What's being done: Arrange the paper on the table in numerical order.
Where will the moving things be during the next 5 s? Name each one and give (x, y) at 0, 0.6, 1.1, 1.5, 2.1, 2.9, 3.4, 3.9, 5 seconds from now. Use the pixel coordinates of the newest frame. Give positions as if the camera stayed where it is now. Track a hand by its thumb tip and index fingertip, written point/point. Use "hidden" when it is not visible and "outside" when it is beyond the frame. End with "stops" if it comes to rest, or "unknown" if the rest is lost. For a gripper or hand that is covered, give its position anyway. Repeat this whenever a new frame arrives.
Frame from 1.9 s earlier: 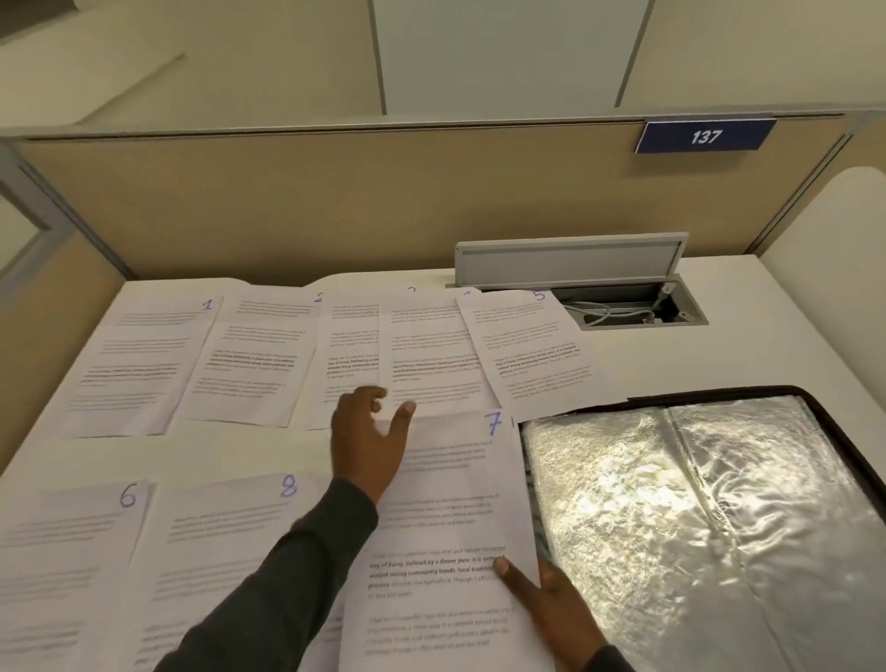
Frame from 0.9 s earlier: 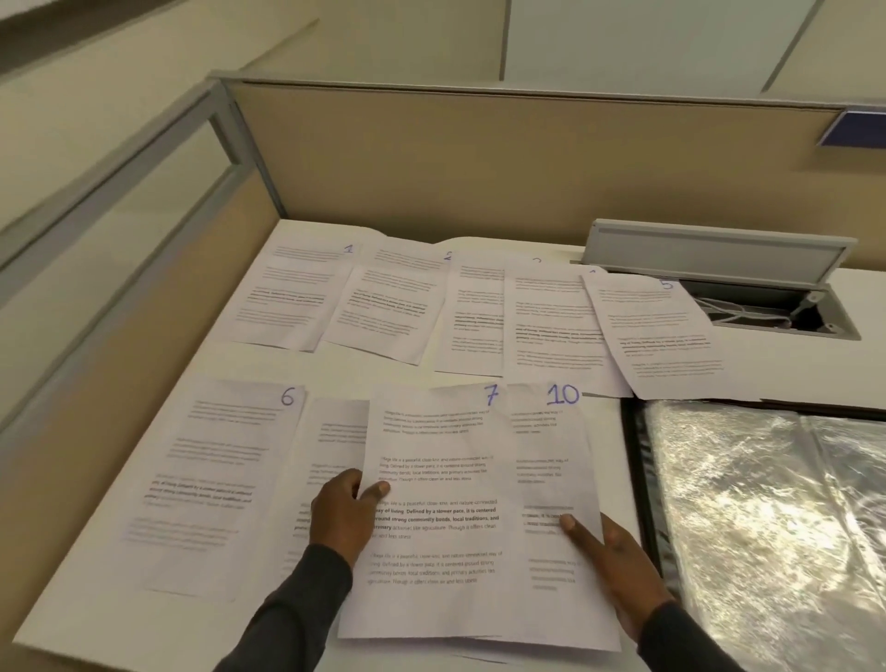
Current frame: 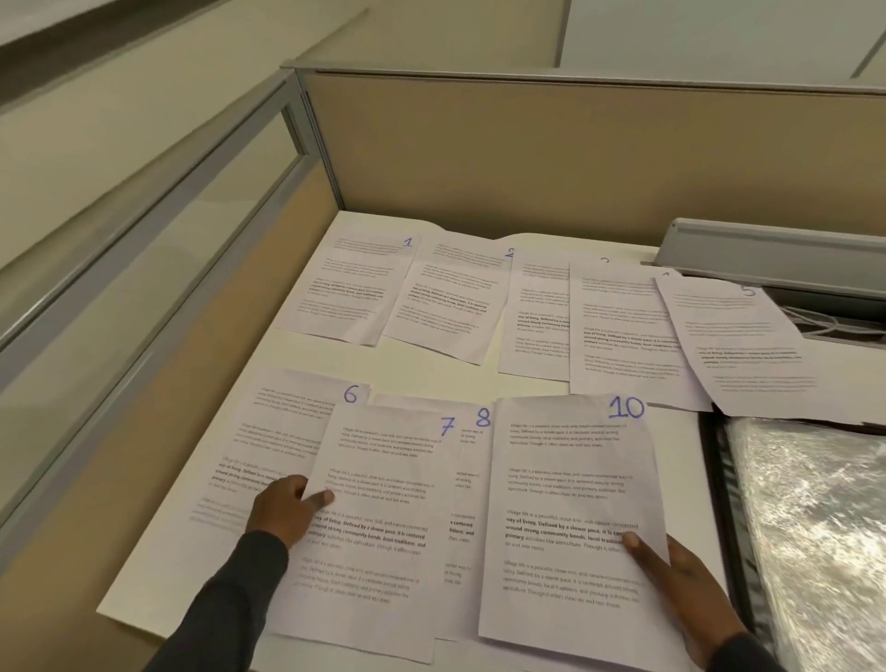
paper sheet numbered 10: (577, 524) (587, 543) (658, 579) (668, 597) (665, 588) stops
black zip folder with plastic sleeves: (831, 554) (831, 554) (831, 554) (831, 554) (831, 554) outside outside outside outside
left hand: (332, 490)/(317, 503) (516, 545)/(504, 561) (574, 558)/(556, 558) (566, 586)/(529, 523) (671, 603)/(628, 526) (858, 575)/(802, 482) outside/(834, 502) outside/(813, 578) outside
right hand: (629, 547)/(609, 529) (641, 563)/(625, 552) (724, 593)/(716, 583) (733, 610)/(733, 588) (822, 612)/(847, 598) outside outside outside outside

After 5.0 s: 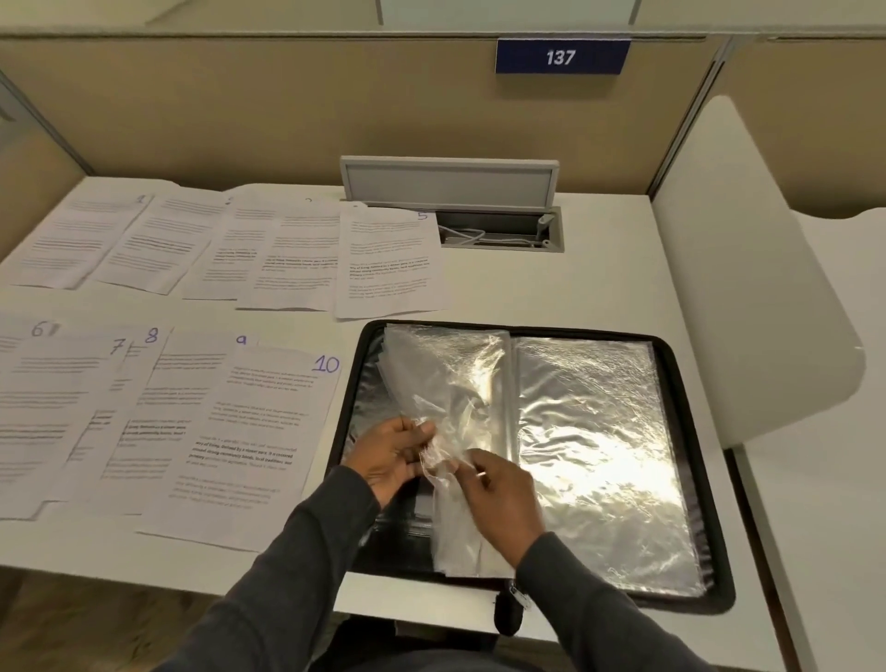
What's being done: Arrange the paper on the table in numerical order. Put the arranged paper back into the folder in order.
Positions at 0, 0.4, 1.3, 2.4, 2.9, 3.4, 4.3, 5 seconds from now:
paper sheet numbered 1: (76, 238) (76, 238) (76, 238) (76, 238) (76, 238) (76, 238) (76, 236) (261, 304)
left hand: (436, 434)/(436, 429) (410, 426)/(417, 423) (549, 507)/(534, 437) (439, 450)/(418, 391) (210, 365)/(187, 335) (91, 292)/(63, 277) (22, 232)/(24, 228) (264, 354)/(276, 329)
right hand: (452, 458)/(464, 485) (617, 456)/(623, 441) (663, 467)/(692, 433) (491, 433)/(538, 391) (246, 380)/(286, 334) (152, 348)/(191, 308) (135, 325)/(190, 302) (279, 278)/(275, 310)

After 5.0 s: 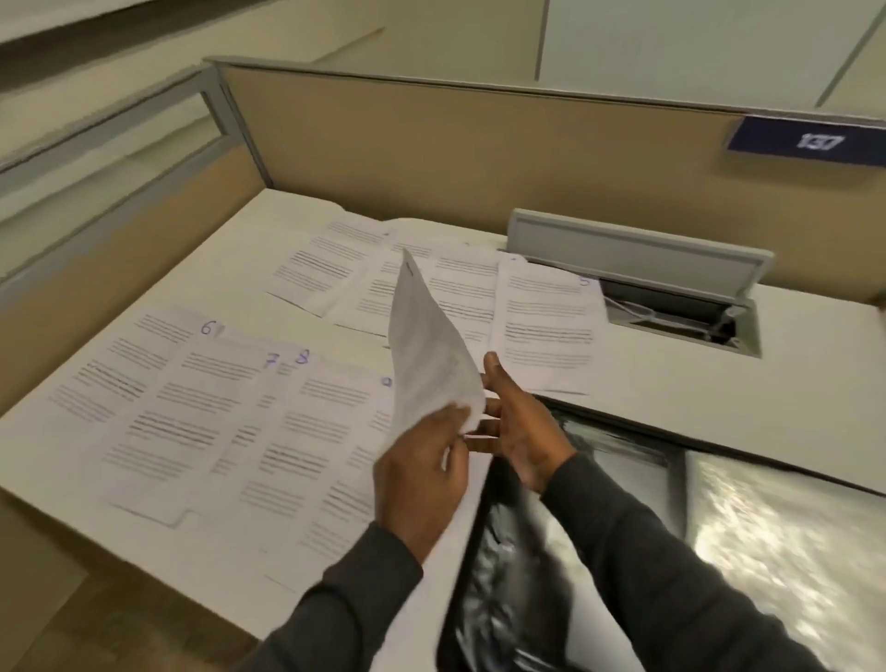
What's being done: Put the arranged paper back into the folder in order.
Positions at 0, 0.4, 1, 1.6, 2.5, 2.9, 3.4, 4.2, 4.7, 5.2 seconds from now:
paper sheet numbered 1: (429, 360) (600, 499) (718, 504) outside outside outside (870, 356) (854, 400) (801, 457) (793, 491)
left hand: (453, 437)/(467, 409) (710, 644)/(710, 609) (778, 634)/(751, 612) (776, 497)/(761, 454) (802, 499)/(807, 490) (809, 498)/(811, 502) (834, 487)/(821, 486) (776, 488)/(773, 481) (768, 474)/(769, 472) (802, 388)/(783, 341)
right hand: (486, 356)/(459, 380) (652, 494)/(639, 487) (801, 510)/(788, 503) outside outside outside outside outside (864, 469)/(858, 457) (880, 495)/(844, 486)

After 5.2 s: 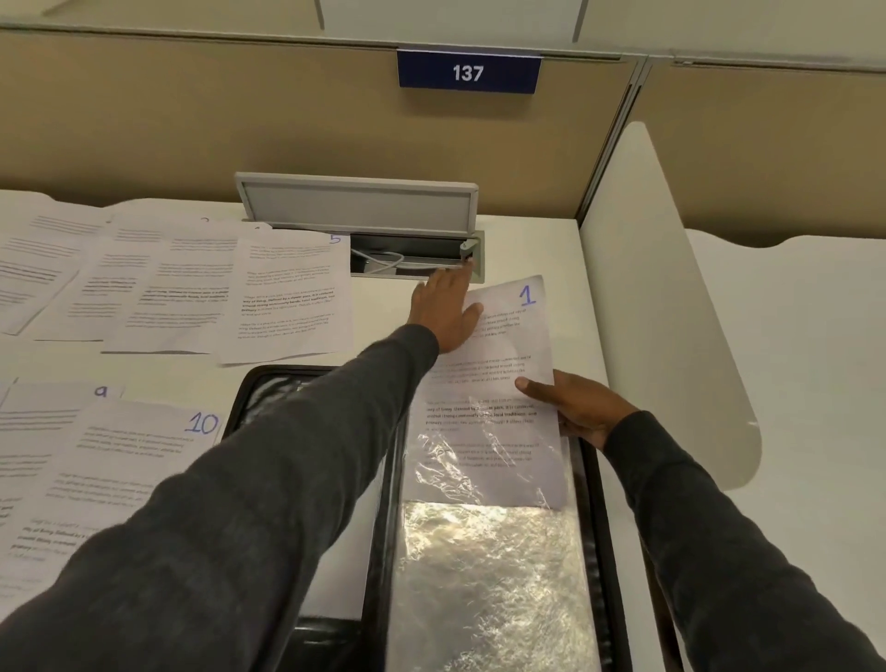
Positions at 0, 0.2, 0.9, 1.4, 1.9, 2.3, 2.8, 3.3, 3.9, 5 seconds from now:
paper sheet numbered 1: (485, 395) (484, 422) (484, 498) (489, 521) (489, 521) (489, 524) (298, 531) (314, 522) stops
paper sheet numbered 2: (35, 266) (35, 266) (35, 266) (35, 266) (35, 266) (35, 266) (35, 266) (35, 266) (35, 266) (8, 284)
left hand: (478, 304)/(466, 265) (477, 313)/(480, 317) (502, 401)/(489, 387) (495, 382)/(497, 386) (483, 371)/(482, 388) (481, 368)/(468, 359) (317, 396)/(291, 409) (247, 439)/(239, 442) (85, 347)/(72, 357) outside
right hand: (511, 382)/(510, 380) (527, 408)/(526, 389) (544, 392)/(535, 389) (542, 431)/(536, 437) (525, 456)/(521, 459) (519, 455)/(513, 453) (305, 453)/(296, 451) (281, 554)/(311, 470) (140, 431)/(175, 379) (33, 373)/(120, 335)

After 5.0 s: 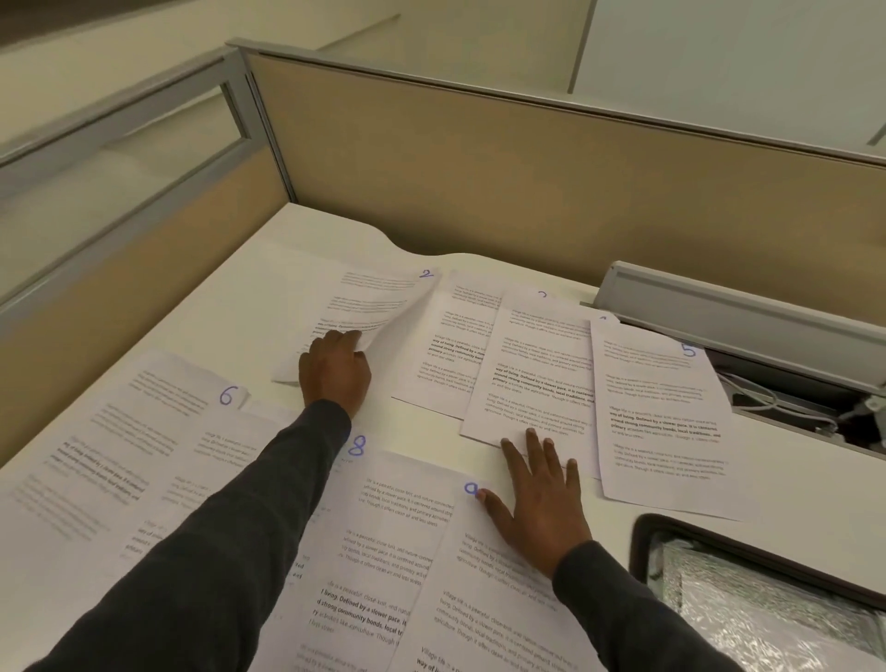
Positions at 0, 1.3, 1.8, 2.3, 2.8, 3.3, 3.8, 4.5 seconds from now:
paper sheet numbered 2: (357, 323) outside outside outside outside outside outside outside
left hand: (352, 358)/(354, 340) outside outside outside outside outside outside outside
right hand: (482, 487)/(506, 432) outside outside outside outside outside outside outside

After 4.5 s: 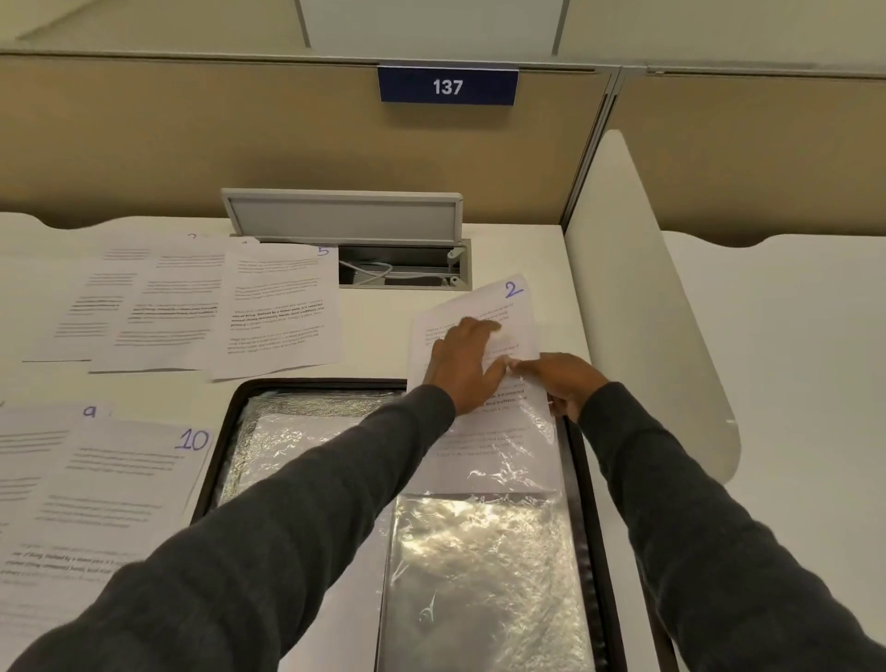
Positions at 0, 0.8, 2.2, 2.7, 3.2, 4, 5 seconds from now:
paper sheet numbered 2: (482, 395) (471, 452) (478, 531) (490, 538) (428, 537) (314, 548) (336, 491)
left hand: (506, 358)/(497, 329) (480, 346)/(477, 353) (505, 401)/(493, 399) (478, 388)/(485, 395) (399, 364)/(390, 402) (231, 421)/(209, 432) (85, 335)/(44, 335)
right hand: (508, 367)/(510, 374) (523, 397)/(521, 387) (522, 421)/(524, 437) (519, 465)/(521, 469) (429, 427)/(411, 433) (222, 543)/(276, 463) (145, 449)/(209, 394)

